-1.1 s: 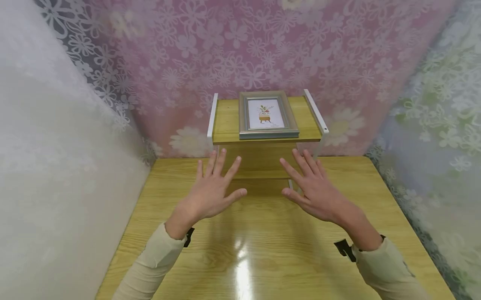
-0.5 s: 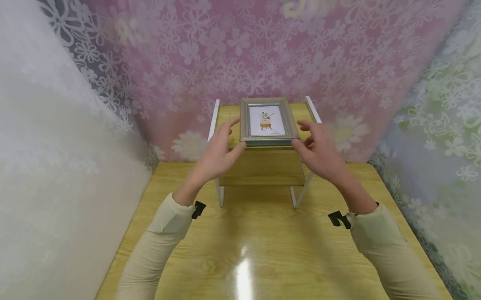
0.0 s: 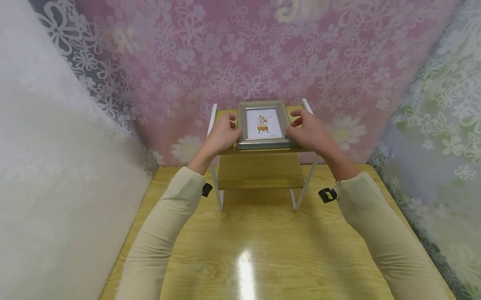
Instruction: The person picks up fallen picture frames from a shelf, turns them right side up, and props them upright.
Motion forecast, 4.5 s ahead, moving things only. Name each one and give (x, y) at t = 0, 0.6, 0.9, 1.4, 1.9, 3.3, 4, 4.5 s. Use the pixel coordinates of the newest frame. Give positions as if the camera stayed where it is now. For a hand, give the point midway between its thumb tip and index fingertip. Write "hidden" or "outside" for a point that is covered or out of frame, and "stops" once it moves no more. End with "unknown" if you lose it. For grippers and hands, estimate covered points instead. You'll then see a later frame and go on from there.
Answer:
gray picture frame with plant print: (264, 124) (263, 121) (262, 114) (264, 113) (267, 109) (275, 99) (273, 94) (270, 95)
right hand: (294, 122) (291, 123) (293, 116) (294, 115) (298, 112) (301, 111) stops

